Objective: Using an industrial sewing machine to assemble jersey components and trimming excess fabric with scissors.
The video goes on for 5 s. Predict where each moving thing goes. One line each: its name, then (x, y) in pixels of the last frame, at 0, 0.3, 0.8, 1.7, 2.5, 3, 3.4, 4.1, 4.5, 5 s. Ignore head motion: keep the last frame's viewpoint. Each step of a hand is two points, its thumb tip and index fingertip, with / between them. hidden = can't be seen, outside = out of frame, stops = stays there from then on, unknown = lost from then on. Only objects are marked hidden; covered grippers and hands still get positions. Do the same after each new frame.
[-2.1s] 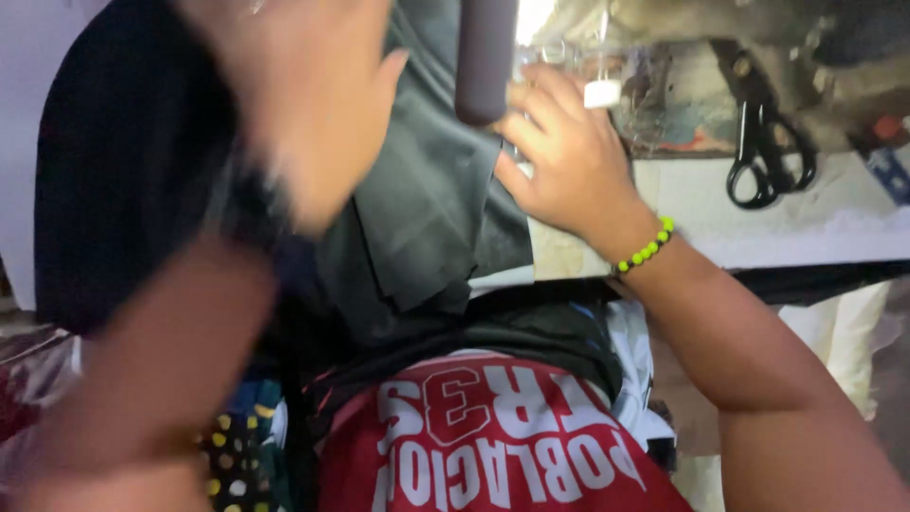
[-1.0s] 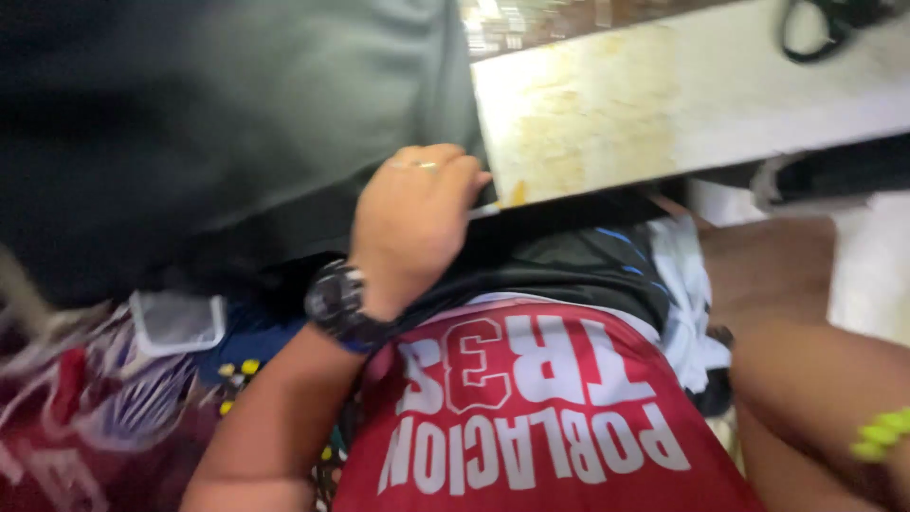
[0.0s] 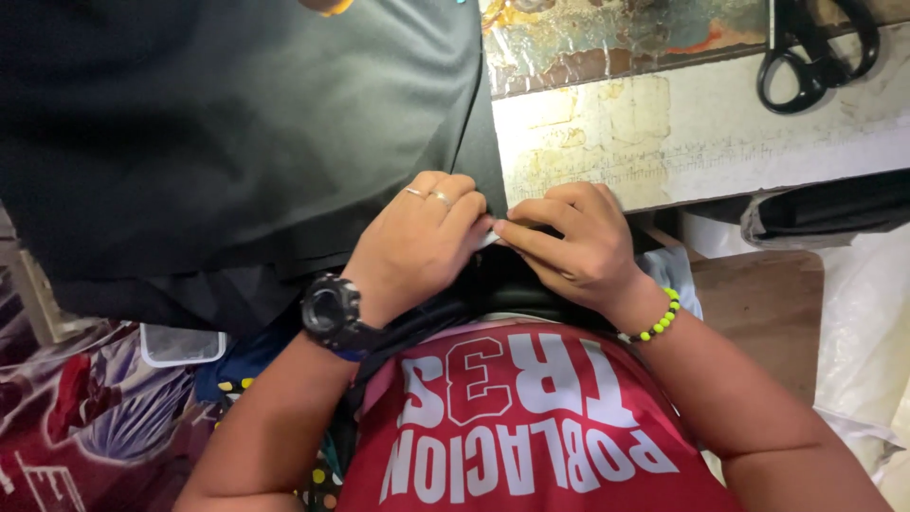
black jersey fabric with white underside: (256, 149) (256, 143) (251, 141) (255, 128) stops
left hand: (490, 208)/(480, 205) (473, 204)/(467, 211) (488, 268)/(473, 224) (466, 234)/(470, 227) (339, 166)/(333, 170) (408, 206)/(398, 216) (395, 200)/(402, 214) (411, 206)/(408, 219) (420, 198)/(421, 205) (421, 196)/(420, 212)
right hand: (504, 232)/(497, 228) (507, 233)/(499, 229) (494, 241)/(479, 232) (492, 226)/(472, 210) (482, 230)/(466, 218) (483, 229)/(465, 213) (494, 225)/(477, 216) (491, 226)/(484, 214) (492, 237)/(489, 232) (494, 242)/(491, 239)

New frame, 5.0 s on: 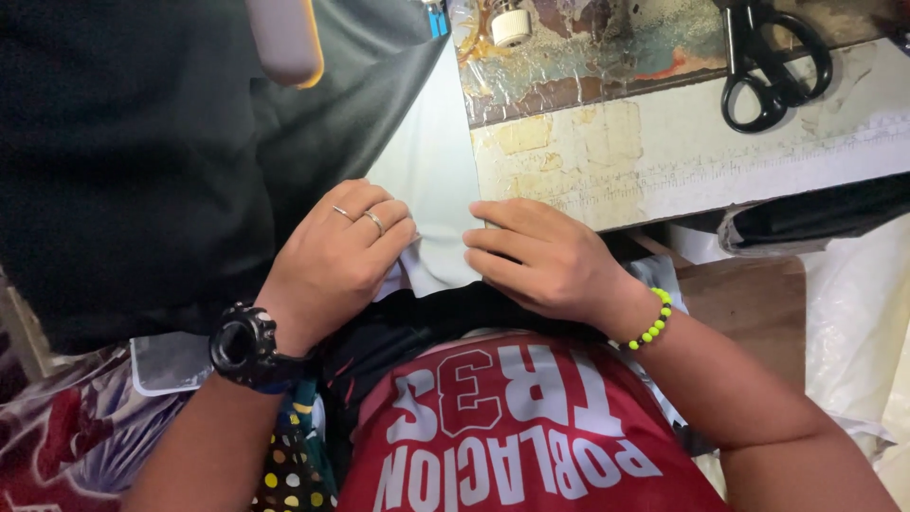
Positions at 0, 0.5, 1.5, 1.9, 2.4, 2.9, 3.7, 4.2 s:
left hand: (404, 221)/(404, 236) (424, 243)/(441, 216) (495, 289)/(470, 290) (463, 248)/(461, 225) (467, 246)/(452, 255) (479, 238)/(470, 251) (460, 247)/(449, 245) (472, 249)/(466, 248)
right hand: (477, 264)/(474, 260) (486, 269)/(470, 242) (490, 273)/(474, 244) (491, 269)/(491, 254) (491, 270)/(504, 265) (496, 265)/(507, 261) (485, 268)/(485, 254) (487, 266)/(492, 256)

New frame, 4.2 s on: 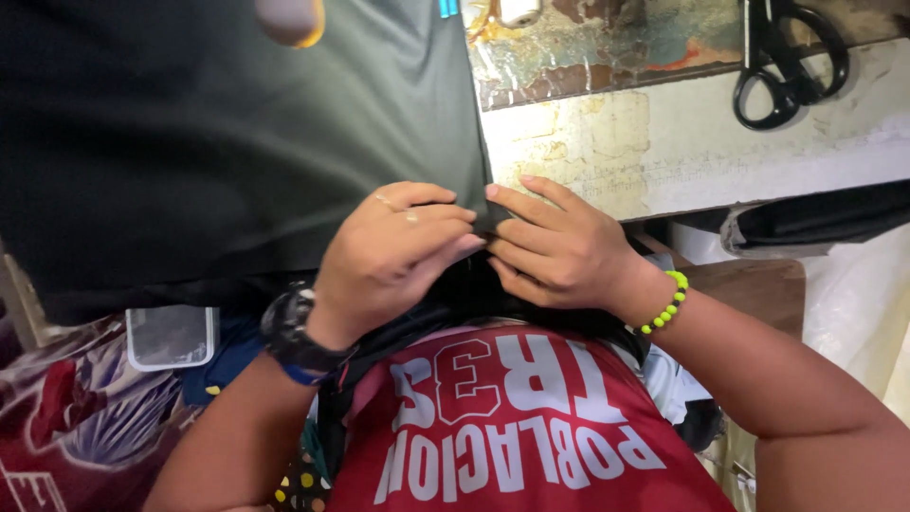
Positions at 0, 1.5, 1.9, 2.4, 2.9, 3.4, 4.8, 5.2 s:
black jersey fabric with white underside: (249, 148) (247, 149) (246, 149) (243, 147) (243, 153) (237, 132) (233, 113) (235, 113)
left hand: (474, 236)/(469, 235) (483, 199)/(480, 195) (483, 208)/(485, 204) (485, 204)/(489, 200) (465, 165)/(463, 143) (458, 191)/(463, 155) (454, 161)/(464, 155) (470, 153)/(463, 154)
right hand: (489, 255)/(495, 245) (494, 257)/(502, 248) (497, 256)/(502, 245) (496, 258)/(501, 245) (491, 263)/(489, 245) (481, 265)/(486, 241) (520, 142)/(489, 120) (516, 139)/(495, 115)

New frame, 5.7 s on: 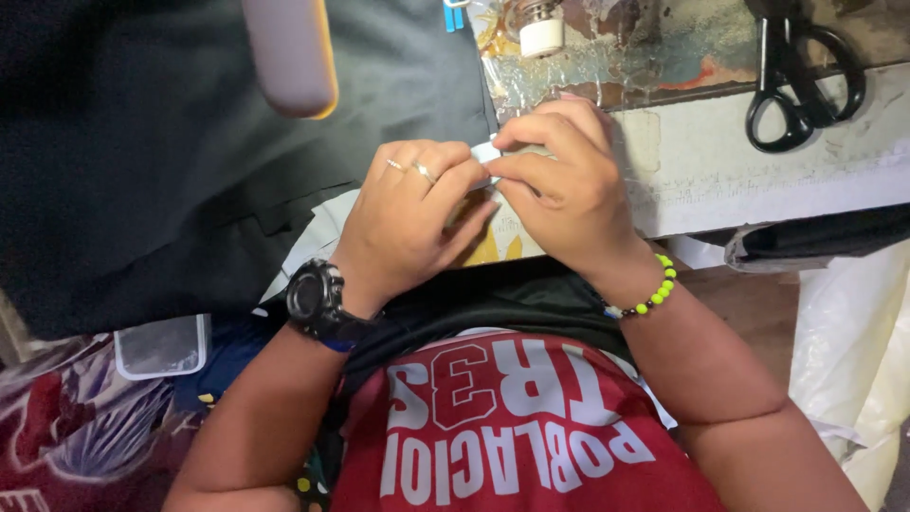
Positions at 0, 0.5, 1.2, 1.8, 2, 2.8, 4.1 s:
black jersey fabric with white underside: (235, 135) (228, 137) (227, 134) (225, 133) (222, 135) (222, 131) (173, 52)
left hand: (491, 199)/(480, 174) (465, 190)/(474, 188) (435, 137)/(447, 128) (449, 118)/(449, 120) (466, 144)/(468, 138) (466, 136)/(455, 156) (466, 80)/(464, 63)
right hand: (506, 149)/(492, 170) (499, 173)/(487, 184) (494, 174)/(493, 188) (502, 188)/(479, 189) (505, 186)/(481, 187) (510, 193)/(482, 188) (488, 79)/(466, 102)

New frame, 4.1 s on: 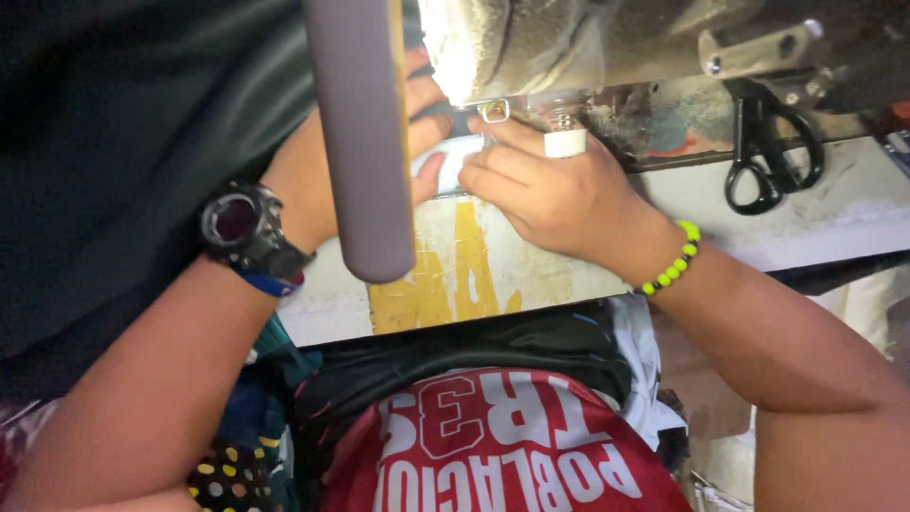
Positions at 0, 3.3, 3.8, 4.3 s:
black jersey fabric with white underside: (178, 135) (37, 252) (47, 292) outside
blue thread snips: hidden (896, 114) (549, 186) (441, 183)
left hand: (472, 158)/(470, 140) (129, 12)/(142, 27) (219, 149)/(192, 153) (234, 204)/(220, 227)
right hand: (494, 159)/(471, 176) outside (534, 237)/(548, 202) (423, 224)/(469, 232)

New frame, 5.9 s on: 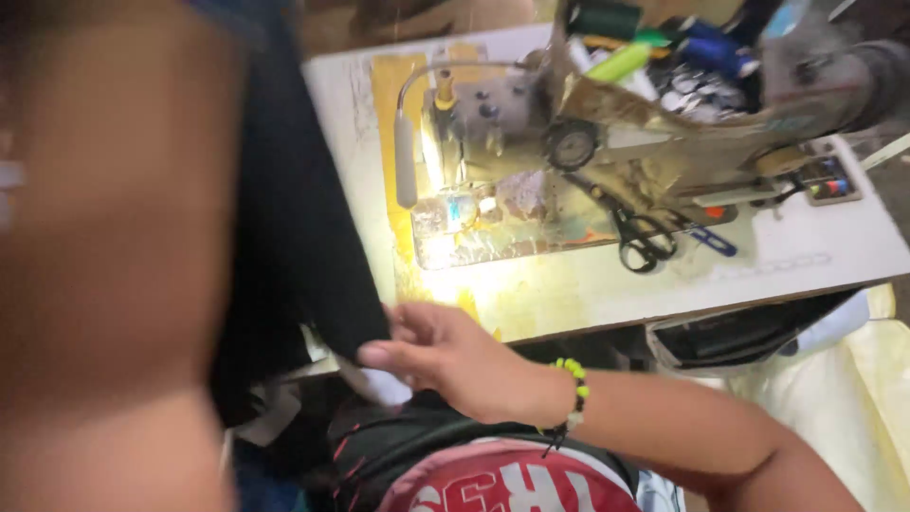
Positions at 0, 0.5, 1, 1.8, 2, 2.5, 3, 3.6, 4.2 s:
black jersey fabric with white underside: (291, 242) (290, 259) (306, 272) (327, 259) (326, 256) (322, 259) (320, 257) stops
right hand: (379, 346)/(392, 339) (468, 339)/(470, 355) (481, 329)/(475, 336) (490, 306)/(490, 288) (465, 315)/(473, 300) (466, 313)/(483, 310) (473, 311)/(468, 297) (471, 311)/(465, 295) (647, 247)/(653, 221)

